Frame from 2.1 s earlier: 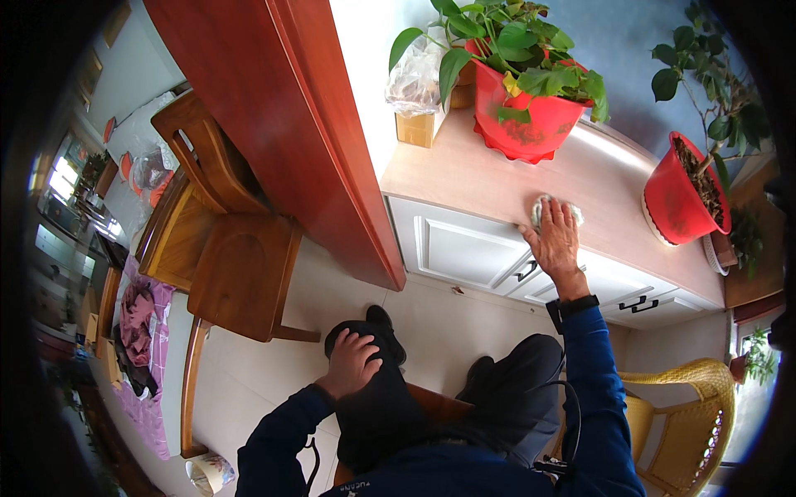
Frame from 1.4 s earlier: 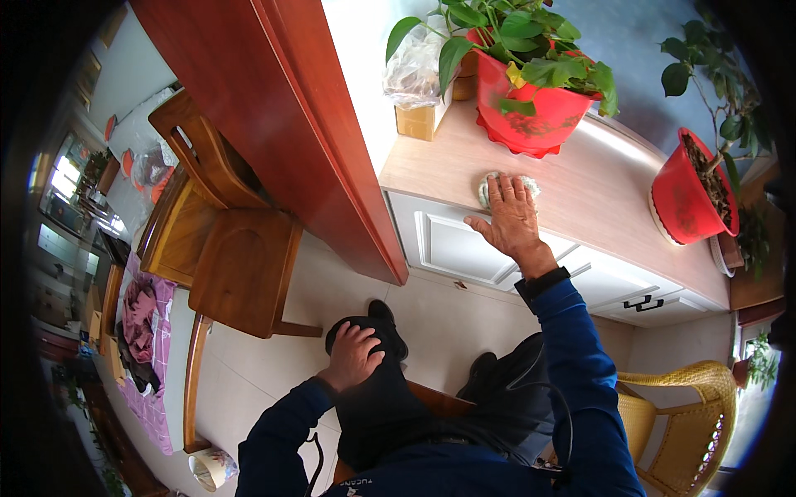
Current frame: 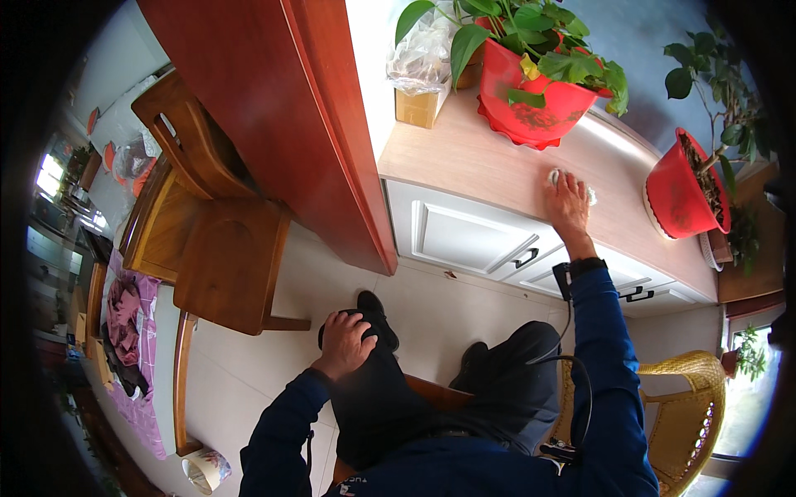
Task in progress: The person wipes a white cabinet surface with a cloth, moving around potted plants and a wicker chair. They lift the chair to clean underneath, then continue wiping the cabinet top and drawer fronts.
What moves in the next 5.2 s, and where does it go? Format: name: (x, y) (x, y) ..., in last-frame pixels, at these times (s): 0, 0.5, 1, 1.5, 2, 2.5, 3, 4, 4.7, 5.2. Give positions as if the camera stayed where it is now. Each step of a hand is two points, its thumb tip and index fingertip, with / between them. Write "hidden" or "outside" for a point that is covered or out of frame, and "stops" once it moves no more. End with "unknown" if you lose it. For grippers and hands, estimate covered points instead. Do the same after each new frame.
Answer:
white cleaning cloth: (571, 188) (476, 154) (580, 191) (520, 170) (563, 191) (587, 200) (554, 189) (548, 191) (558, 178) (586, 195)
right hand: (545, 189)/(555, 173) (451, 167)/(461, 146) (559, 197)/(566, 180) (495, 177)/(509, 158) (544, 203)/(547, 186) (561, 197)/(574, 188) (535, 202)/(541, 182) (535, 207)/(534, 186) (527, 185)/(541, 167) (570, 208)/(567, 197)

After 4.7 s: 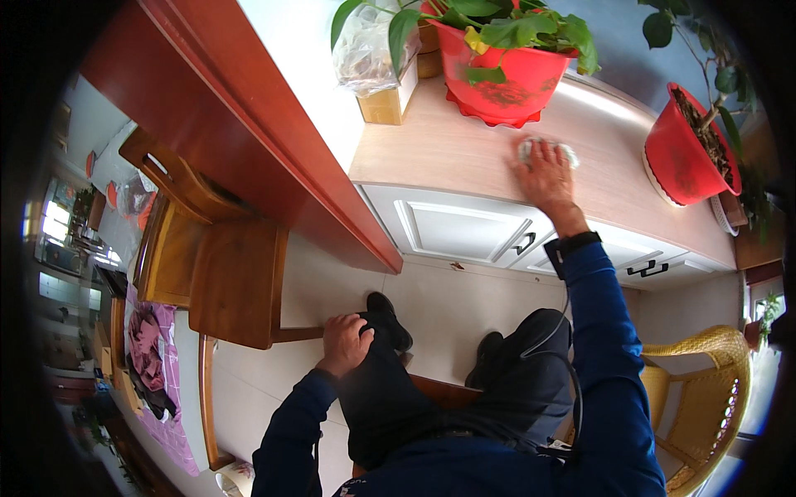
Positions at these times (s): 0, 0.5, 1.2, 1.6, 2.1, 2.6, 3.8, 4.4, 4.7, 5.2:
white cleaning cloth: (547, 154) (581, 169) (543, 150) (585, 167) (603, 165) (566, 139) (592, 161) (553, 107) (571, 105) (605, 150)
left hand: (371, 330)/(364, 323) (368, 330)/(362, 323) (369, 328)/(362, 322) (365, 328)/(358, 322) (368, 328)/(361, 324) (365, 324)/(360, 324) (440, 236)/(442, 212) (466, 178)/(466, 152) (465, 180)/(464, 153) (462, 177)/(459, 151)
right hand: (514, 166)/(528, 145) (565, 185)/(560, 173) (508, 158)/(529, 136) (566, 184)/(562, 172) (572, 167)/(589, 153) (541, 149)/(553, 129) (562, 174)/(578, 150) (532, 121)/(536, 102) (554, 111)/(562, 97) (594, 168)/(609, 150)

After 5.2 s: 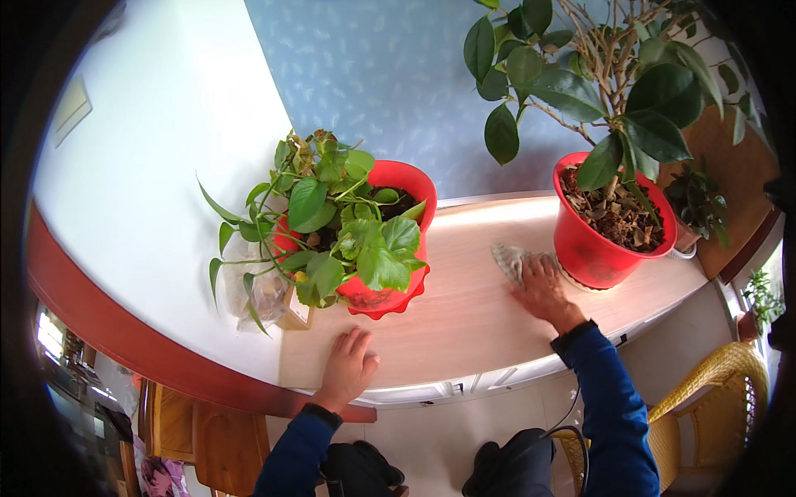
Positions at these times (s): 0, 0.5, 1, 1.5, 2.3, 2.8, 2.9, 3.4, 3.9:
white cleaning cloth: (519, 263) (524, 302) (522, 293) stops
left hand: (376, 358)/(367, 335) (374, 355)/(365, 334) (416, 450)/(417, 407) outside unknown
right hand: (511, 289)/(523, 260) (496, 331)/(515, 298) (499, 315)/(514, 286) (502, 311)/(515, 285) (499, 308)/(515, 278) (498, 309)/(516, 279) (498, 309)/(516, 279) (495, 310)/(513, 279) (507, 309)/(518, 285)

